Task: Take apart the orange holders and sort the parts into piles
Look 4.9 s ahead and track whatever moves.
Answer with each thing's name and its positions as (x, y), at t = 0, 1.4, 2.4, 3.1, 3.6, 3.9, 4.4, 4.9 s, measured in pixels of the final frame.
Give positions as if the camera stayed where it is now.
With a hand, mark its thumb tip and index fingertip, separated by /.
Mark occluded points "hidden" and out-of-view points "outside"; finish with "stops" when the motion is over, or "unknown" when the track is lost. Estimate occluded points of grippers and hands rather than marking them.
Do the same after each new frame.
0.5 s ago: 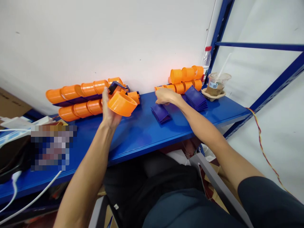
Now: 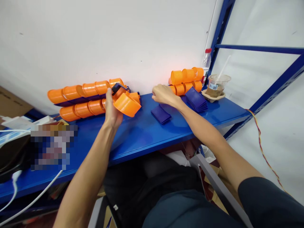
orange holder: (126, 103) (167, 75) (168, 78) stops
orange holder: (136, 98) (136, 98) (134, 98) (131, 83) (126, 107) (131, 108) (138, 109) (122, 100)
dark blue plate: hidden hidden hidden (129, 70) (137, 92) (140, 102) (149, 108) (151, 108)
left hand: (108, 85)/(122, 86) (105, 86)/(116, 91) (99, 86)/(108, 91) (113, 84)/(122, 92) unknown

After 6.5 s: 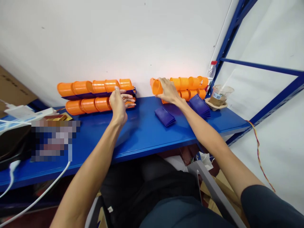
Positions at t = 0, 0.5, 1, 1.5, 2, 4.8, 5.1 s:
orange holder: (157, 87) (153, 98) (157, 97) stops
orange holder: (125, 84) (125, 84) (125, 84) (125, 84) (125, 81) (133, 102) (133, 102)
dark blue plate: hidden hidden hidden (126, 92) (124, 89) (163, 115) (162, 110)
left hand: (115, 83)/(123, 90) (116, 81)/(123, 91) (115, 82)/(123, 91) (103, 85)/(112, 90) (109, 85)/(116, 92) (117, 84)/(131, 89) (118, 84)/(131, 88)
right hand: (155, 94)/(155, 81) (154, 104)/(152, 96) (158, 103)/(157, 96) (141, 93)/(134, 79) (129, 89)/(123, 78) (156, 108)/(156, 105) (162, 119)/(161, 117)

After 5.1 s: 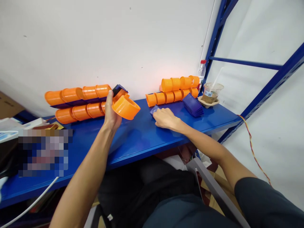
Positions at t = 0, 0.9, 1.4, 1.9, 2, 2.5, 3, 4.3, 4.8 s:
orange holder: (125, 105) (132, 98) (153, 83) (155, 85) stops
orange holder: (118, 105) (118, 105) (118, 105) (118, 105) (118, 105) (118, 105) (123, 87) (137, 112) (132, 111)
dark blue plate: (156, 111) (163, 116) stops
dark blue plate: hidden hidden hidden hidden hidden hidden (122, 95) (143, 107) (147, 113)
left hand: (109, 89)/(122, 92) (116, 88)/(127, 98) (113, 88)/(123, 98) (137, 102)/(135, 108) (141, 107)/(137, 113) (144, 117)/(140, 122) (138, 108)/(138, 111) (126, 91)/(130, 98) (116, 88)/(130, 94)
right hand: (157, 120)/(156, 118) (142, 104)/(132, 94) (155, 91)/(153, 82) (159, 91)/(154, 82) (160, 92)/(154, 81) (126, 108)/(119, 95) (129, 96)/(125, 82) (139, 99)/(140, 106) (140, 101)/(141, 106)

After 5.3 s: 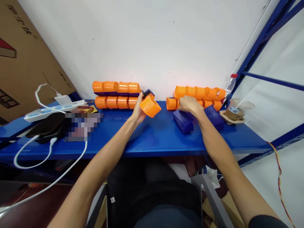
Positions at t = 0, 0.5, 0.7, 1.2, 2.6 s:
orange holder: (150, 105) (150, 106) (152, 107) (159, 94) (162, 103)
dark blue plate: (183, 117) (182, 124) stops
left hand: (142, 90)/(149, 96) (141, 90)/(149, 94) (140, 91)/(146, 96) (136, 88)/(143, 96) (156, 113)/(156, 116)
right hand: (181, 106)/(180, 106) (179, 105)/(179, 104) (165, 104)/(156, 93) (161, 102)/(158, 92) (143, 94)/(138, 82)

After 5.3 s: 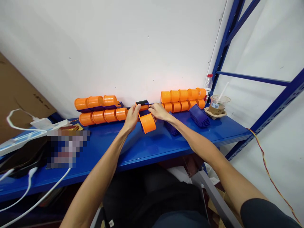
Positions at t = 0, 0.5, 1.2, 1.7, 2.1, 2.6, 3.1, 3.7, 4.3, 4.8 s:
orange holder: (147, 121) (132, 112) (137, 113) (138, 114) (139, 115) (154, 94) (157, 97) stops
dark blue plate: (154, 117) (155, 119) (167, 124) (159, 133) (159, 133) (159, 133) (159, 133) (160, 132) (166, 115) (167, 120)
right hand: (149, 110)/(151, 115) (154, 109)/(155, 111) (168, 111)/(167, 109) (162, 111)/(162, 112) (146, 121)/(133, 112) (154, 102)/(154, 93) (158, 102)/(156, 94) (170, 116)/(170, 120) (173, 112)/(175, 114) (168, 119)/(171, 113)

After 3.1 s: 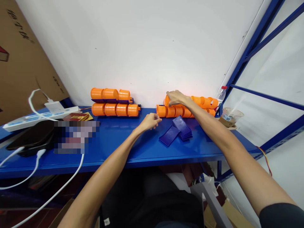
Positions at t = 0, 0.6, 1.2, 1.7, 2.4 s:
dark blue plate: (169, 136) (170, 135) (180, 119) (180, 124) (196, 123)
stack of dark blue plates: (183, 130) (183, 129) (183, 131) (183, 130) (199, 127)
left hand: (161, 120)/(159, 123) (169, 129)/(168, 131) (162, 112)/(161, 115) (159, 114)/(160, 116) (159, 115)/(160, 118)
right hand: (170, 105)/(169, 97) (184, 121)/(182, 125) (185, 117)/(186, 120) (179, 123)/(182, 118) (194, 130)/(199, 127)

